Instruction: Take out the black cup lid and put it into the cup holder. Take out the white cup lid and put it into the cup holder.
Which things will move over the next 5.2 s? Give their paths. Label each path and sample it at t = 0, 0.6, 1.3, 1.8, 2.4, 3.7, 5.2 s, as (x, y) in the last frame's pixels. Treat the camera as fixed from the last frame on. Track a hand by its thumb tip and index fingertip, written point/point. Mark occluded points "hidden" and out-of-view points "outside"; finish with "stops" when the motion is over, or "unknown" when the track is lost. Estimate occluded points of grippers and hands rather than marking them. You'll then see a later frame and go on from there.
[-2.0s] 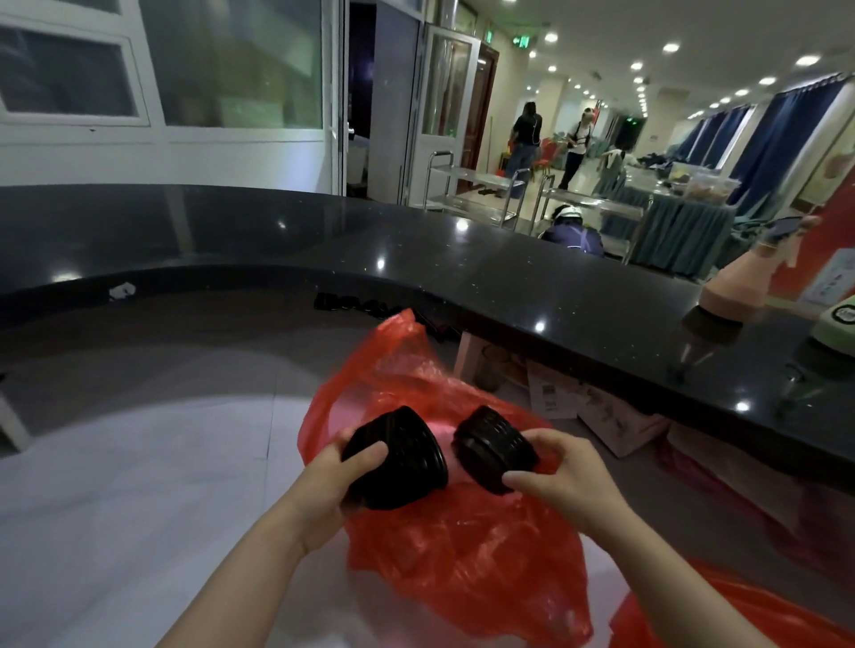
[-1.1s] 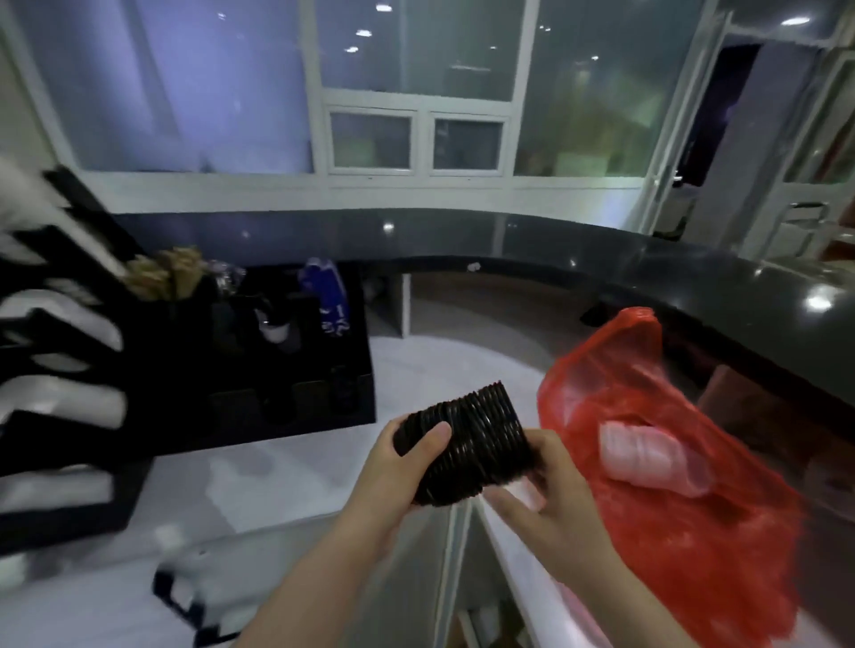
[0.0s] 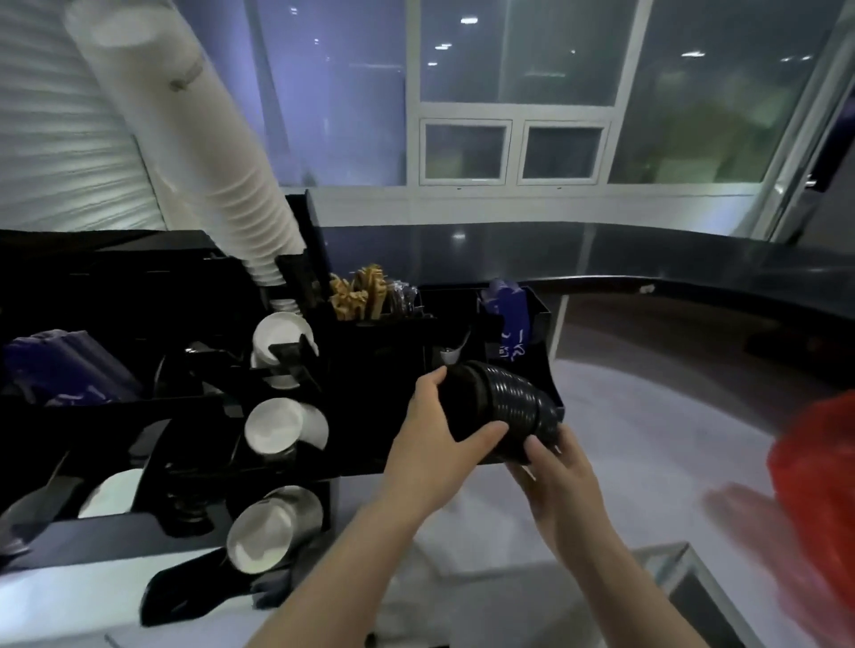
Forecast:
stack of black cup lids: (500, 408) (532, 367) (533, 367) (534, 377) (541, 377) (547, 375) hidden
red plastic bag: (818, 494) (818, 494) (818, 494) (818, 494) (818, 494) (818, 494) outside
left hand: (502, 422)/(445, 360) (520, 381)/(480, 336) (527, 374)/(508, 333) (540, 386)/(527, 343) (537, 387)/(527, 349) (708, 430)/(712, 371) outside
right hand: (524, 439)/(518, 411) (536, 401)/(539, 379) (528, 412)/(532, 406) (522, 426)/(533, 429) (548, 448)/(550, 427) (766, 461)/(755, 431) outside

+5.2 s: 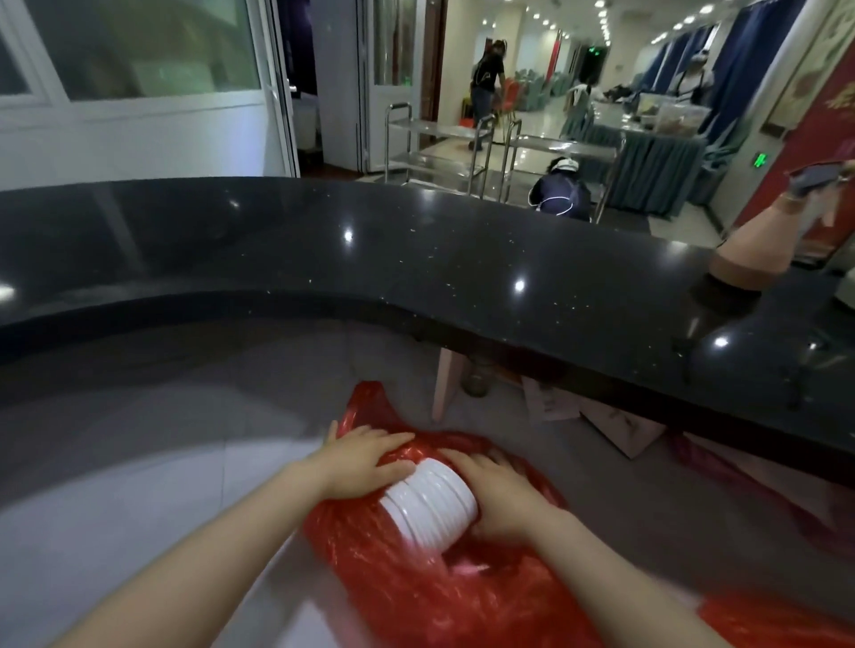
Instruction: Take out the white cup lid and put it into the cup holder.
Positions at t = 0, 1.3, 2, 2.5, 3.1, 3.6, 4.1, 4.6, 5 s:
stack of white cup lids: (429, 505) (424, 496) (428, 511) (433, 510) (438, 446) (404, 453) hidden hidden hidden
red plastic bag: (441, 534) (465, 576) (465, 576) (465, 576) (465, 576) (465, 576) (465, 576) hidden hidden
left hand: (413, 464)/(412, 430) (388, 520)/(372, 486) (410, 527)/(390, 523) (431, 542)/(402, 501) (428, 463)/(417, 399) (393, 490)/(367, 411) unknown
right hand: (463, 528)/(440, 445) (472, 478)/(466, 430) (468, 508)/(475, 506) (463, 547)/(463, 508) (470, 480)/(474, 470) (437, 512)/(432, 484) unknown

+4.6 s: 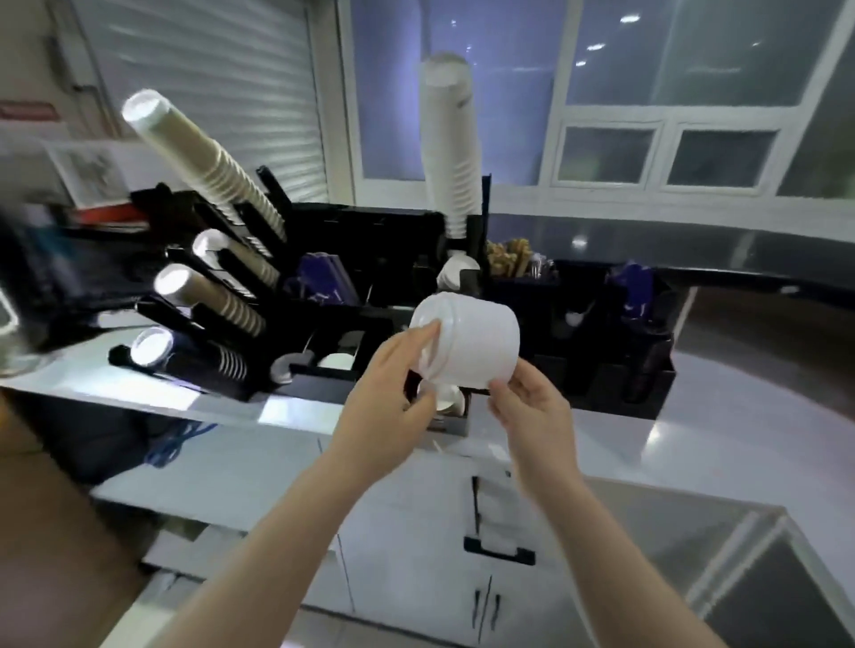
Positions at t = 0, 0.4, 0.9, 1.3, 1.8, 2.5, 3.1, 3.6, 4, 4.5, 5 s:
stack of white cup lids: (466, 341) (315, 317) (324, 317) (323, 332) (321, 332) (332, 345) (328, 343) (329, 337) (328, 343) (326, 351) (326, 351)
short stack of white cup lids: hidden hidden hidden hidden hidden hidden hidden hidden (281, 315) (278, 349) (279, 353)
left hand: (428, 385)/(436, 321) (275, 355)/(294, 300) (285, 330)/(313, 303) (290, 340)/(318, 316) (296, 354)/(321, 326) (310, 359)/(336, 339) (289, 365)/(295, 330) (283, 376)/(291, 343) (266, 373)/(256, 333) (260, 380)/(260, 343) (261, 379)/(273, 351)
right hand: (489, 377)/(481, 354) (340, 348)/(324, 336) (348, 344)/(353, 326) (323, 356)/(339, 345) (353, 372)/(354, 344) (358, 364)/(359, 336) (305, 355)/(339, 324) (315, 349)/(339, 316) (268, 332)/(295, 298) (276, 364)/(290, 340) (295, 370)/(286, 359)

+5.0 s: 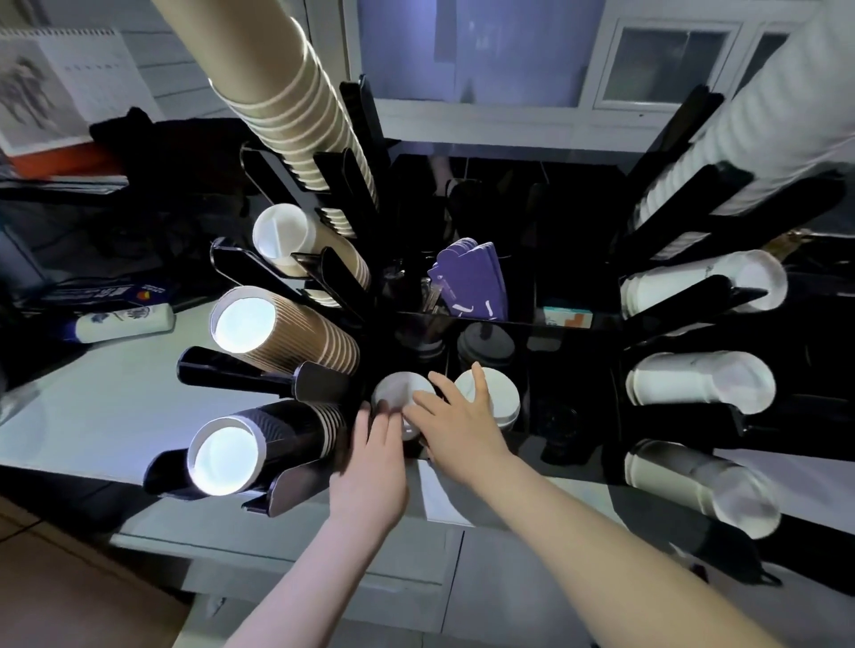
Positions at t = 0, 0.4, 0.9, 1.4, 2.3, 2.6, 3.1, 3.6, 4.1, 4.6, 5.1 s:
left hand: (387, 449)/(394, 399) (386, 444)/(389, 408) (414, 436)/(421, 381) (436, 433)/(433, 368) (822, 394)/(837, 288) outside outside outside outside outside outside/(852, 359)
right hand: (431, 427)/(411, 406) (447, 441)/(418, 398) (499, 454)/(483, 399) (544, 451)/(536, 403) outside outside outside outside outside outside outside

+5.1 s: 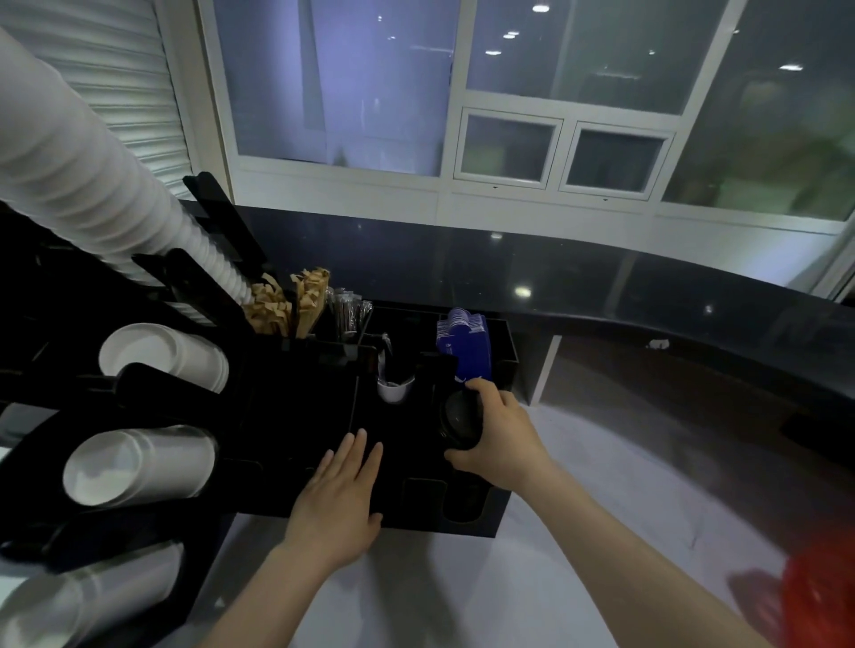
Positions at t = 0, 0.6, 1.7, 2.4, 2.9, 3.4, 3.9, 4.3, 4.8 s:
stack of black cup lids: (464, 422) (450, 462) (450, 462) (450, 462) (468, 452) (466, 462) stops
short stack of black cup lids: hidden (440, 388) (389, 475) (380, 465) stops
short stack of black cup lids: hidden hidden hidden hidden hidden (475, 422) (338, 400) (300, 437) (299, 458)
left hand: (384, 498)/(377, 426) (383, 500)/(374, 431) (349, 503)/(339, 433) (359, 503)/(353, 432) (371, 509)/(366, 437) (370, 510)/(367, 435) (303, 498)/(271, 434) (282, 507)/(259, 440) (279, 507)/(259, 440)
right hand: (446, 454)/(466, 378) (421, 426)/(451, 341) (364, 492)/(373, 437) (440, 481)/(435, 450) (449, 480)/(454, 414) (463, 457)/(471, 391) (320, 435)/(337, 363) (288, 470)/(288, 406) (284, 482)/(292, 433)

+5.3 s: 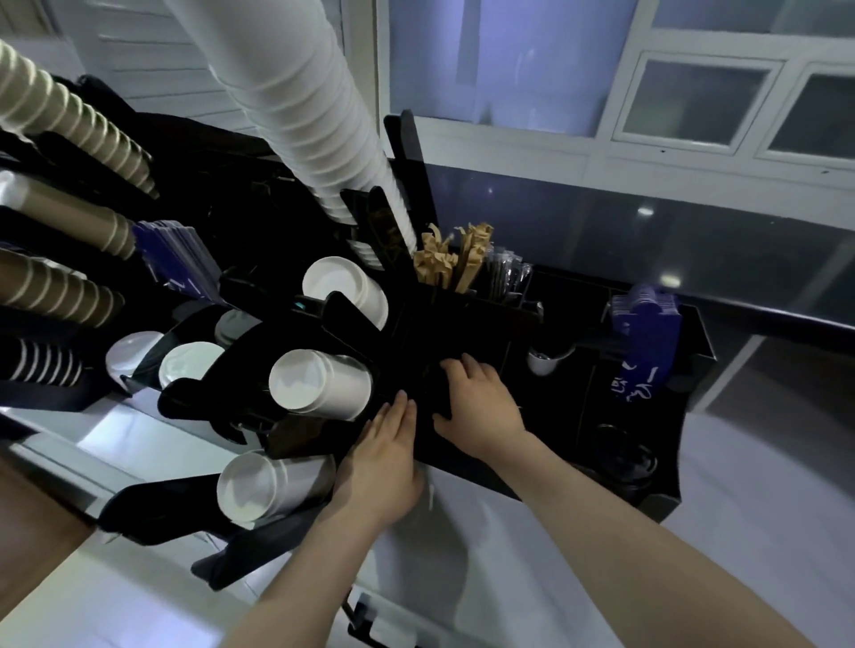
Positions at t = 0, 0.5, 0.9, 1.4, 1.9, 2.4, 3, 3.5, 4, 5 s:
stack of black cup lids: (621, 457) (621, 457) (621, 457) (621, 457) (626, 451) (638, 425) (720, 441) (661, 467) outside (150, 386)
short stack of black cup lids: (452, 398) (445, 421) (440, 414) (440, 414) (440, 414) (440, 414) (440, 414) hidden hidden hidden
left hand: (420, 453)/(412, 386) (416, 455)/(411, 387) (448, 459)/(441, 391) (515, 485)/(527, 427) (503, 485)/(528, 429) (510, 487)/(529, 428) (591, 500)/(619, 449) (564, 512)/(587, 423) (50, 629)/(67, 504) (123, 410)/(146, 346)
right hand: (433, 412)/(444, 357) (425, 429)/(431, 394) (526, 445)/(522, 397) (613, 502)/(592, 405) (614, 499)/(607, 403) (614, 469)/(630, 383) (678, 483)/(708, 395) (606, 508)/(644, 393) outside/(99, 508) (157, 405)/(209, 364)

